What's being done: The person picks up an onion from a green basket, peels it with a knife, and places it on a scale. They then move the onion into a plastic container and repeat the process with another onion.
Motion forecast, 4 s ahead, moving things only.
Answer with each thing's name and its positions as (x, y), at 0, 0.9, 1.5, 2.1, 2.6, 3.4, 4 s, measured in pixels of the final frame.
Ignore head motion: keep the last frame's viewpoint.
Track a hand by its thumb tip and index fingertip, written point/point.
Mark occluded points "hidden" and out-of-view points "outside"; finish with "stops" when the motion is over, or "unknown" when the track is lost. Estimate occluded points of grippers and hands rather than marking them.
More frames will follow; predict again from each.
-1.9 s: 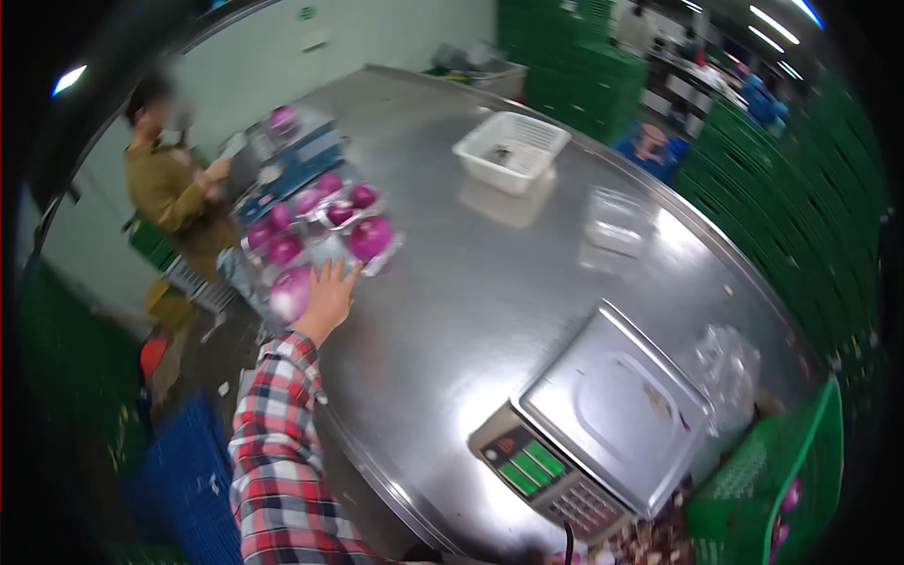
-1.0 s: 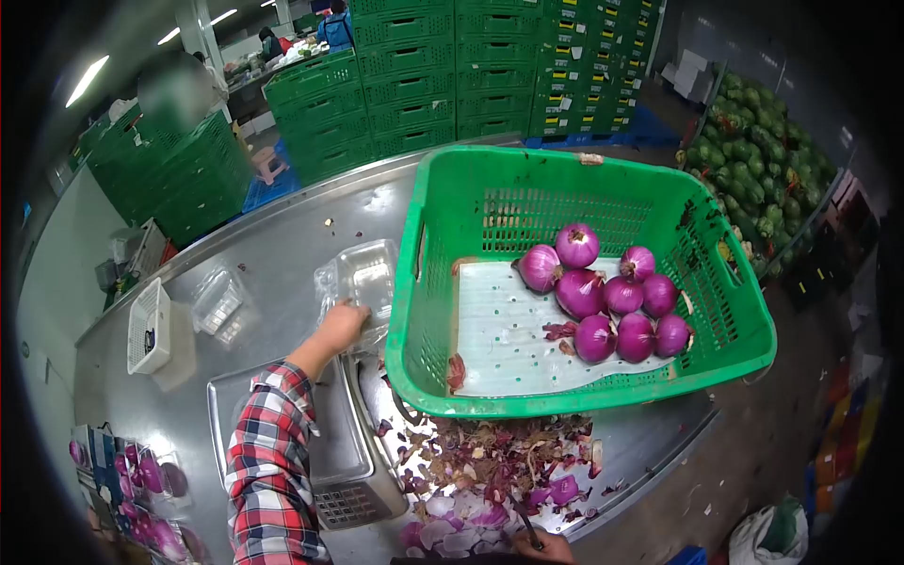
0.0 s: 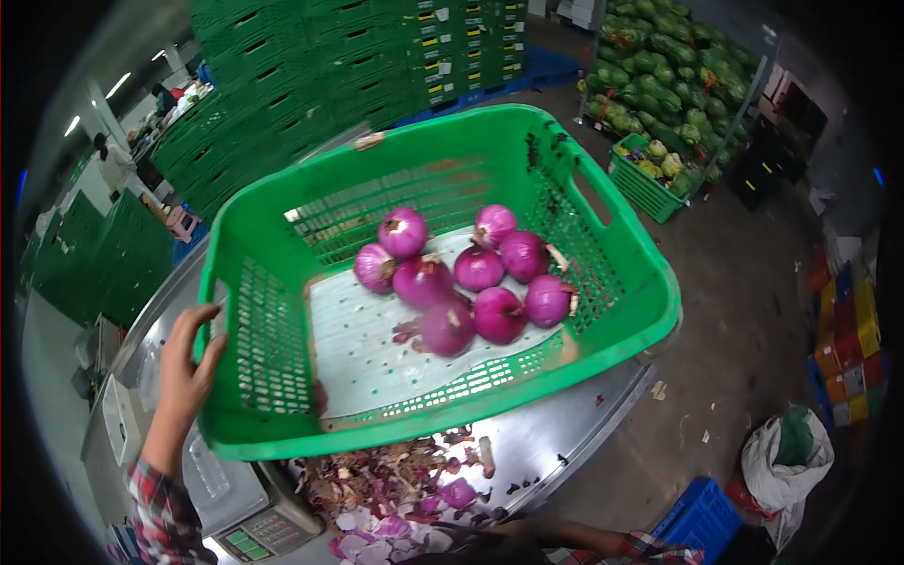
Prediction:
curved knife with wooden handle: (467, 512) (541, 462) (319, 520) outside outside (323, 559) outside
red onion: (524, 256) (530, 243) (285, 530) outside outside outside outside
left hand: (220, 346)/(215, 315) (517, 229)/(520, 228) (228, 551)/(243, 537) outside outside outside outside
right hand: (492, 545)/(476, 540) (537, 487)/(534, 481) outside/(306, 514) outside outside outside outside

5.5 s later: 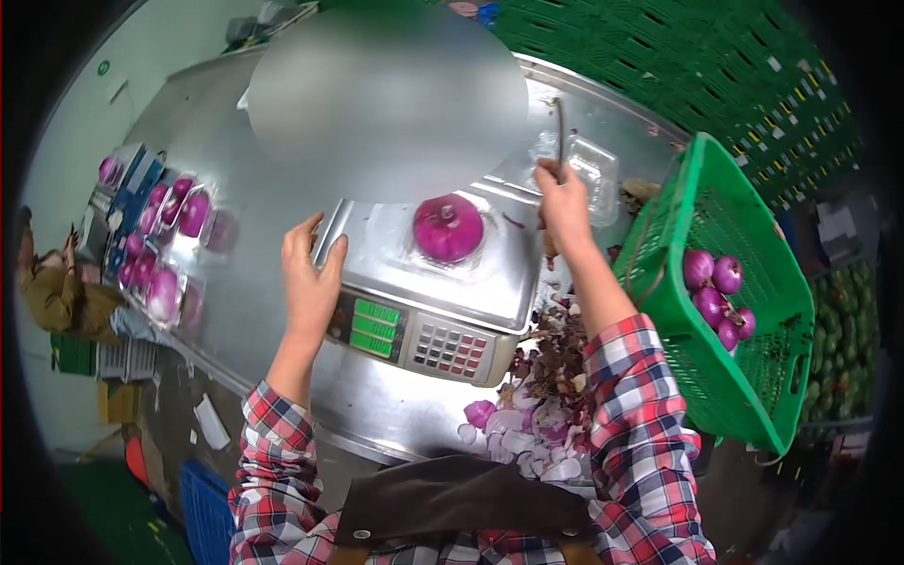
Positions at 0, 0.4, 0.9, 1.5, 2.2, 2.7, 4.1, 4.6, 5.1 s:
curved knife with wooden handle: (561, 155) (503, 169) (353, 226) (283, 289) (527, 429) (587, 466) (631, 467) (651, 466) (674, 464)
red onion: (448, 229) (448, 229) (283, 321) (229, 335) (181, 315) stops
red onion: (731, 353) (731, 353) (731, 353) (731, 353) (731, 353) (731, 353) (731, 353) (717, 374) (775, 322)
clear plastic tray: (449, 237) (450, 238) (294, 326) (237, 331) (188, 318) stops
left hand: (343, 242)/(321, 216) (409, 259)/(389, 240) (249, 334)/(248, 315) (262, 345)/(244, 317) (258, 218)/(248, 187) (564, 208)/(564, 201) (753, 356)/(758, 345) (725, 379)/(721, 367) (796, 335)/(787, 319)
right hand: (541, 170)/(542, 166) (500, 180)/(508, 178) (340, 264)/(348, 261) (281, 319)/(289, 307) (510, 449)/(506, 441) (572, 476)/(566, 469) (622, 482)/(620, 475) (606, 487)/(595, 484) (665, 470)/(668, 460)

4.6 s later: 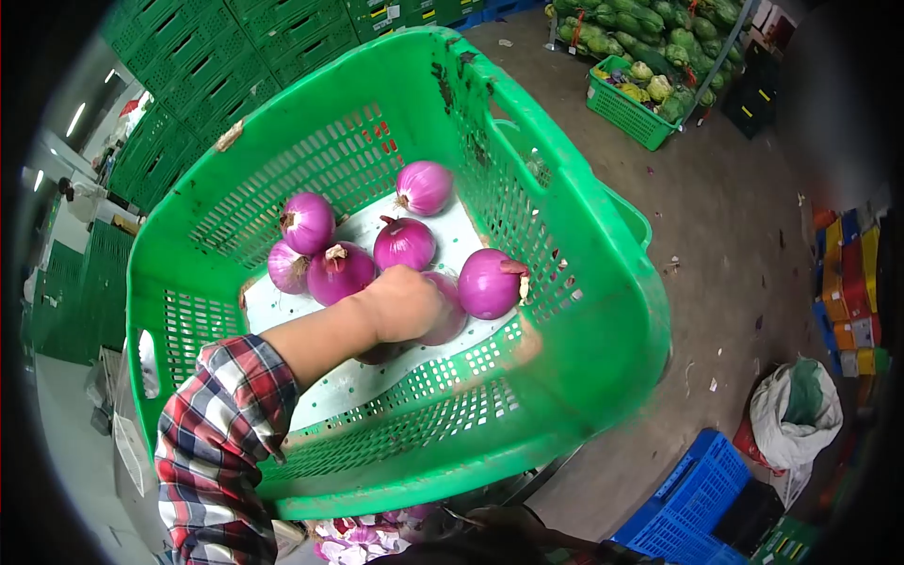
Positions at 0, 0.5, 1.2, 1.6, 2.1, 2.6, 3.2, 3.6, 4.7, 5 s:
curved knife with wooden handle: (470, 496) (456, 509) outside outside (376, 549) outside outside outside (168, 473) (146, 425)
red onion: (435, 311) (171, 412) outside outside outside outside outside outside (179, 513) (180, 516)
left hand: (440, 314)/(415, 311) (140, 453)/(148, 413) outside outside outside outside outside outside (188, 524)/(162, 519) (186, 551)/(177, 548)
right hand: (471, 526)/(464, 526) (439, 530)/(435, 515) outside outside (388, 558)/(368, 546) outside outside outside (169, 482)/(167, 469) (158, 448)/(161, 430)

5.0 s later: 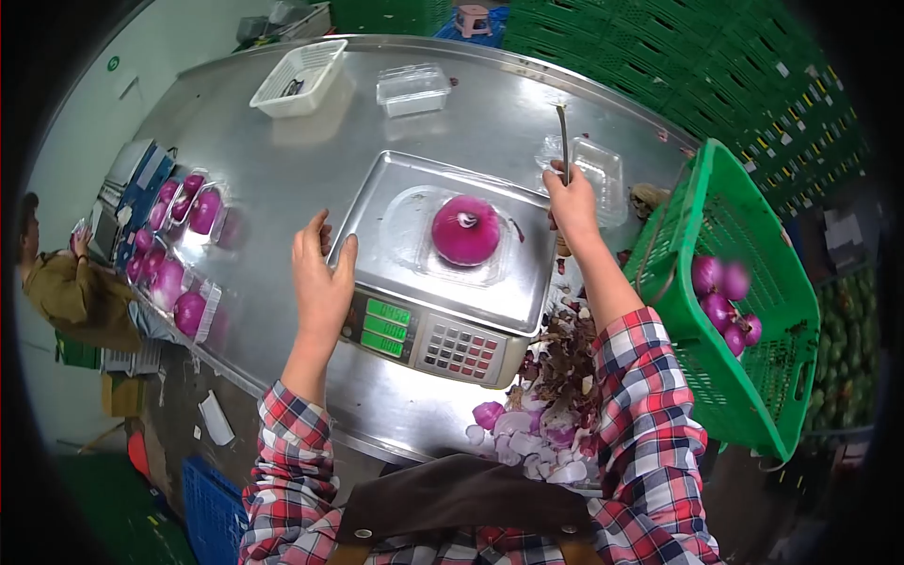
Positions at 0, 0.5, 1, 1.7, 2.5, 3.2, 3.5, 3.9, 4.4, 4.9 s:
curved knife with wooden handle: (565, 153) (508, 164) (276, 274) (477, 393) (574, 476) (601, 466) (643, 469) (647, 480) stops
red onion: (466, 230) (450, 235) (253, 309) (234, 221) stops
clear plastic tray: (465, 240) (456, 249) (258, 310) (239, 226) stops
clear plastic tray: (597, 177) (597, 177) (597, 177) (597, 177) (595, 173) (519, 251) stops
left hand: (355, 242)/(330, 216) (411, 270)/(408, 249) (233, 341)/(232, 324) (227, 255)/(227, 252) (580, 205)/(580, 200) (534, 252)/(573, 210) (763, 339)/(782, 332) (719, 389)/(735, 388) (717, 399)/(739, 390) (723, 350)/(739, 349)
right hand: (543, 174)/(549, 171) (492, 196)/(494, 192) (265, 300)/(278, 284) (459, 417)/(457, 412) (557, 479)/(554, 470) (597, 468)/(586, 460) (635, 478)/(629, 470) (637, 486)/(636, 479) stops

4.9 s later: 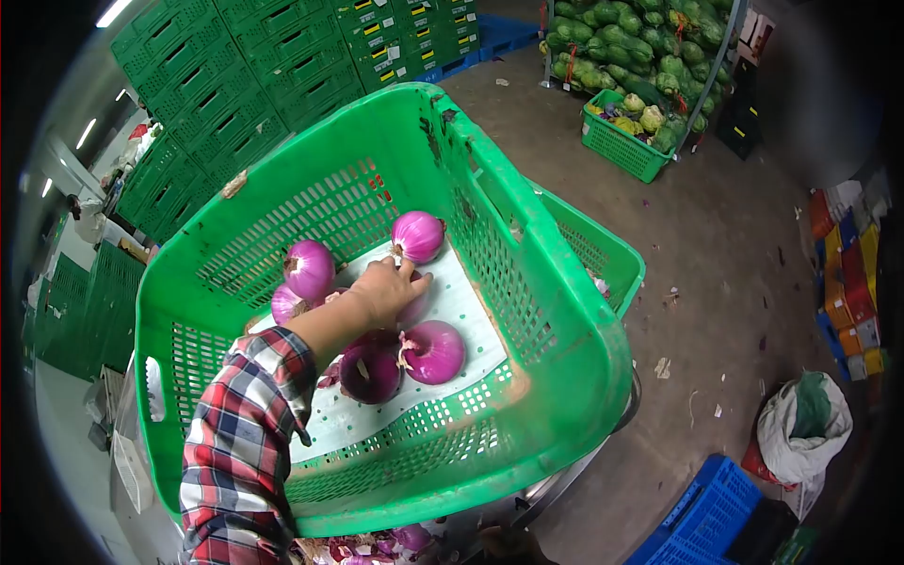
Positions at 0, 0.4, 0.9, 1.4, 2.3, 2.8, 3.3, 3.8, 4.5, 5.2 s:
curved knife with wooden handle: (503, 516) (500, 519) outside outside outside outside outside (226, 563) outside outside
red onion: (404, 297) (336, 286) outside outside outside outside outside (208, 563) (189, 505) (189, 505)
left hand: (394, 324)/(423, 278) (338, 334)/(336, 248) outside/(255, 556) outside outside outside outside outside/(190, 546) (180, 561)/(165, 554) (196, 549)/(173, 534)
right hand: (482, 534)/(479, 526) (483, 535)/(479, 528) outside outside outside outside outside outside outside outside

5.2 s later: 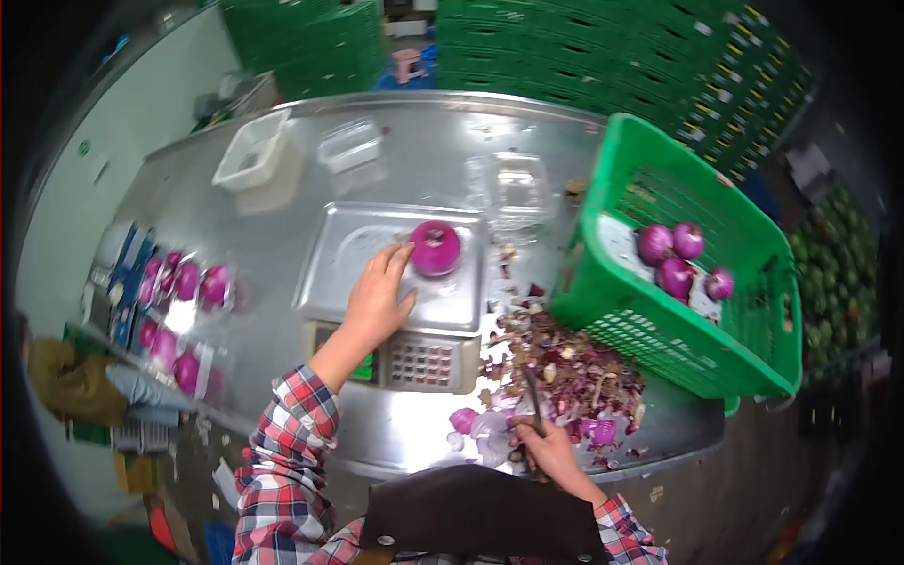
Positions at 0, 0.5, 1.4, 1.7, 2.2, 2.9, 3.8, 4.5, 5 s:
curved knife with wooden handle: (535, 405) (558, 426) (672, 463) (675, 459) (678, 452) (655, 395) (613, 415) (541, 455) (607, 412)
red onion: (434, 247) (449, 242) hidden hidden hidden (432, 285) stops
red onion: (707, 332) (707, 332) (707, 332) (707, 341) (759, 298) (610, 428) (543, 443) (523, 458) (524, 470)
left hand: (409, 289)/(404, 249) (443, 273)/(459, 220) (720, 300)/(731, 288) (705, 346)/(717, 342) (784, 309)/(766, 280) (576, 419)/(611, 471) (545, 477)/(525, 400) (526, 474)/(516, 426) (529, 505)/(522, 425)
right hand: (521, 429)/(512, 422) (548, 436)/(538, 430) (664, 464)/(663, 459) (666, 459)/(664, 457) (669, 457)/(666, 454) (664, 415)/(621, 410) (588, 433)/(575, 424) (567, 457)/(561, 432) (600, 424)/(594, 408)

